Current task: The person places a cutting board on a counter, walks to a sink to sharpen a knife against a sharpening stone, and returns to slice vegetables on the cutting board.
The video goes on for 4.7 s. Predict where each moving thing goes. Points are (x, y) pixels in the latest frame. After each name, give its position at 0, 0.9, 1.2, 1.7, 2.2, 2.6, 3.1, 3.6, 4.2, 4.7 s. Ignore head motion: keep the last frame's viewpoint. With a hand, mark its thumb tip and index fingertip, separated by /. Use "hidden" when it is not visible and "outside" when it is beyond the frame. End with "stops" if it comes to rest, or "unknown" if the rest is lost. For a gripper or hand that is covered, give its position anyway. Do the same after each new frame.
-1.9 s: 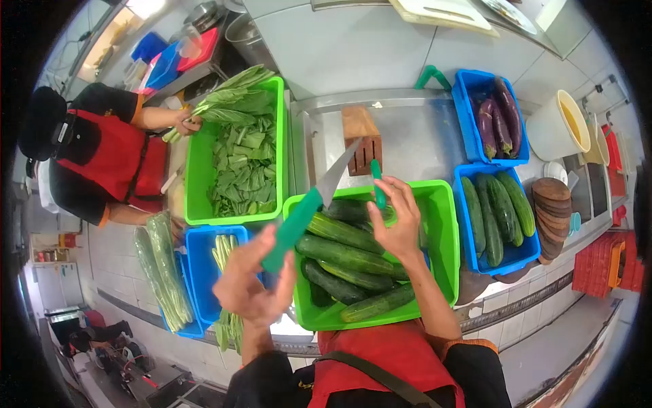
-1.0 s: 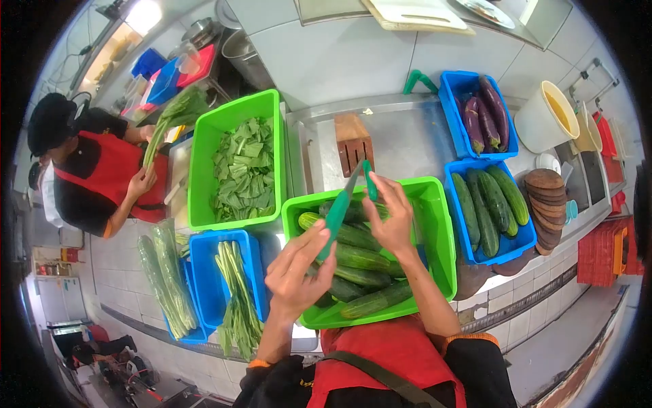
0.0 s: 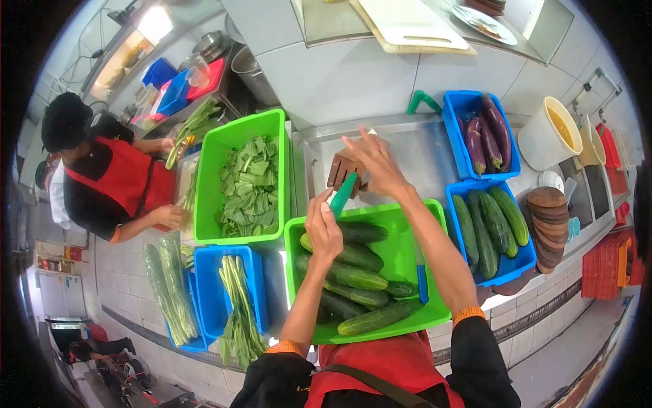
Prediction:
green-handled knife: (344, 190) (298, 126) stops
wooden knife block: (349, 169) (341, 128) stops
green bin of cucumbers: (369, 272) (363, 274) (371, 268) (372, 211) (372, 186) stops
left hand: (324, 203)/(331, 191) (304, 314)/(294, 312) (301, 303)/(297, 304) (308, 251)/(304, 252) (304, 221)/(300, 223) (348, 315)/(335, 306) (376, 359)/(378, 349) (358, 371)/(361, 373) (367, 375)/(366, 374) (345, 378)/(342, 374)
right hand: (372, 173)/(354, 137) (358, 173)/(370, 124) (401, 324)/(426, 293) (404, 269)/(427, 239) (401, 242)/(418, 219) (382, 330)/(391, 306) (395, 382)/(380, 369) (424, 74)/(411, 69) (411, 43)/(411, 30) (439, 43)/(474, 67)

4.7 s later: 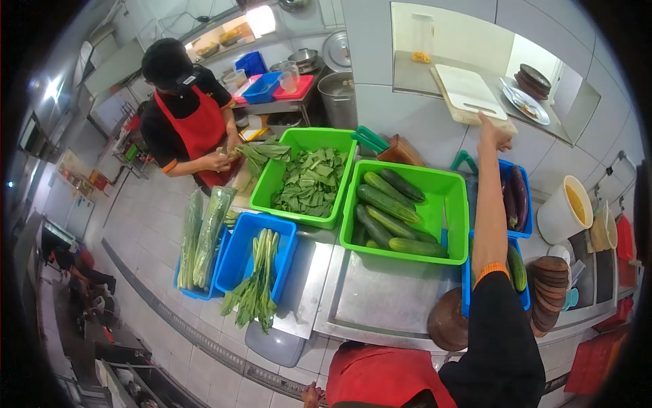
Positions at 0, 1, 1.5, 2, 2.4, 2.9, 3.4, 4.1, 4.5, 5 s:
white cutting board: (470, 92) (460, 78) (421, 204) (397, 303) (380, 316) (388, 297) (388, 295) stops
left hand: (318, 387)/(316, 384) (320, 380)/(320, 382) (318, 296)/(331, 284) (311, 298)/(334, 298) (330, 320)/(333, 306) (361, 319)/(349, 299) (360, 324)/(348, 300) (369, 320)/(361, 296) (368, 320)/(361, 296) (366, 304)/(358, 286)
right hand: (485, 114)/(509, 138) (509, 95)/(514, 87) (517, 232)/(519, 227) (456, 316)/(459, 302) (436, 326)/(430, 314) (414, 334)/(427, 308) (404, 339)/(415, 314) (431, 332)/(436, 315) (433, 334)/(439, 315) (435, 319)/(443, 305)

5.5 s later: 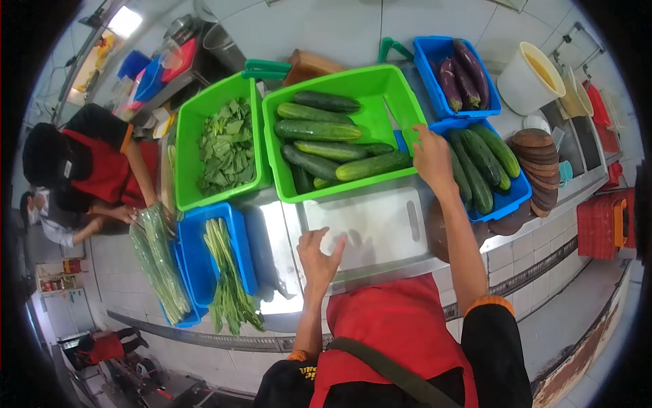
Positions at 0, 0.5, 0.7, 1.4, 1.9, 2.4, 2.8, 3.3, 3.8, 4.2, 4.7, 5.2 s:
blue-handled knife: (395, 129) (385, 114) (379, 101) (317, 203) (340, 232) (396, 228) (408, 233) (410, 253) (533, 284) (569, 328) (583, 282) (605, 244)
left hand: (343, 239)/(327, 230) (350, 231)/(337, 223) (353, 209)/(342, 201) (273, 199)/(323, 192) (314, 202)/(336, 204) (388, 199)/(401, 202) (400, 211)/(419, 215) (413, 226)/(412, 232) (495, 262)/(493, 263) (555, 300)/(552, 297) (580, 271)/(577, 270) (609, 194)/(607, 193)
right hand: (417, 146)/(415, 130) (392, 131)/(395, 116) (389, 119)/(392, 106) (343, 208)/(330, 205) (351, 220)/(331, 242) (413, 217)/(392, 260) (425, 222)/(409, 274) (421, 243)/(404, 273) (531, 284)/(527, 277) (570, 325)/(568, 322) (583, 283)/(580, 280) (606, 243)/(602, 243)

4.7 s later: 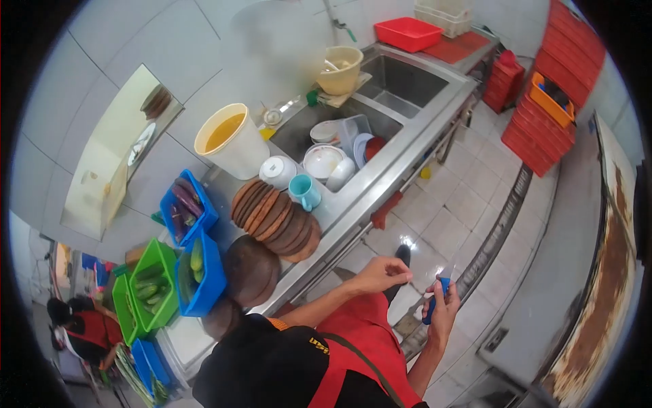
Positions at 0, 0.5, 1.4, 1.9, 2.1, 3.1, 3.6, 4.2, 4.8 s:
blue-handled knife: (445, 277) (497, 167) (366, 63) (366, 72) (372, 70) (408, 59) (357, 10) (334, 23) (403, 84)
gray sharpening stone: hidden hidden (358, 52) (358, 52) (358, 52) (370, 55) (379, 59) (391, 113) (397, 112)
left hand: (410, 275)/(409, 275) (424, 115)/(423, 116) (340, 29)/(339, 37) (350, 56)/(352, 61) (357, 44)/(353, 48) (365, 46)/(366, 55) (372, 50)/(374, 58) (403, 113)/(383, 114) (417, 120)/(397, 119)
right hand: (440, 282)/(438, 278) (496, 165)/(491, 171) (371, 62)/(372, 69) (366, 69)/(365, 76) (364, 72)/(364, 78) (408, 57)/(406, 62) (359, 13)/(355, 10) (338, 28)/(335, 26) (403, 78)/(407, 83)

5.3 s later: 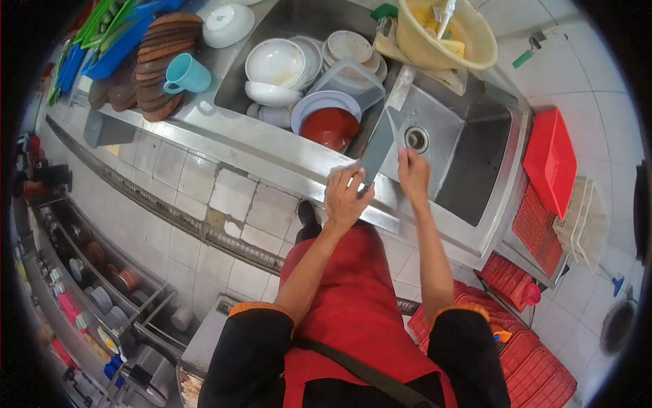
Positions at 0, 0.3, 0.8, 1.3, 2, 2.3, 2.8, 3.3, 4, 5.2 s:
blue-handled knife: (399, 143) (394, 191) (391, 190) (392, 183) (400, 120) (394, 178) (394, 174) (388, 163) (393, 118) (387, 186)
right hand: (401, 155)/(401, 163) (398, 191)/(398, 196) (398, 191)/(397, 200) (400, 181)/(400, 190) (403, 136)/(404, 145) (398, 175)/(399, 183) (396, 176)/(397, 183) (392, 166)/(393, 179) (395, 131)/(397, 144) (391, 185)/(392, 189)

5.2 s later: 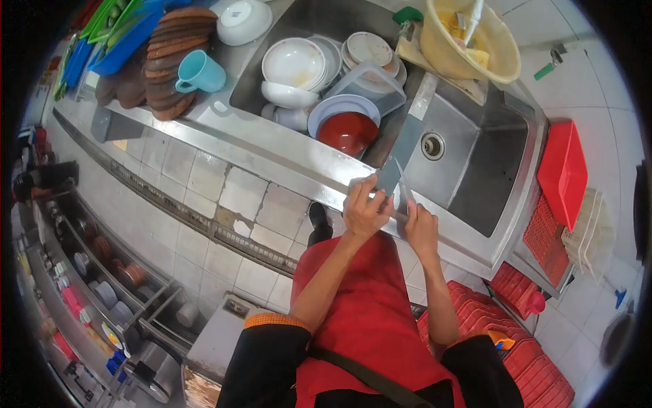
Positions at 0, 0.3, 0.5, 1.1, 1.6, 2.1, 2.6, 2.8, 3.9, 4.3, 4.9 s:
blue-handled knife: (406, 196) (412, 130) (404, 193) (409, 174) (410, 171) (408, 171) (415, 156) (420, 126) (412, 145) (413, 132) (413, 158)
right hand: (411, 196)/(411, 199) (415, 144)/(415, 156) (408, 193)/(407, 198) (412, 179)/(410, 186) (412, 178)/(410, 185) (409, 175)/(409, 181) (415, 163)/(415, 171) (420, 139)/(420, 151) (411, 152)/(410, 161) (411, 144)/(411, 154) (417, 164)/(414, 174)

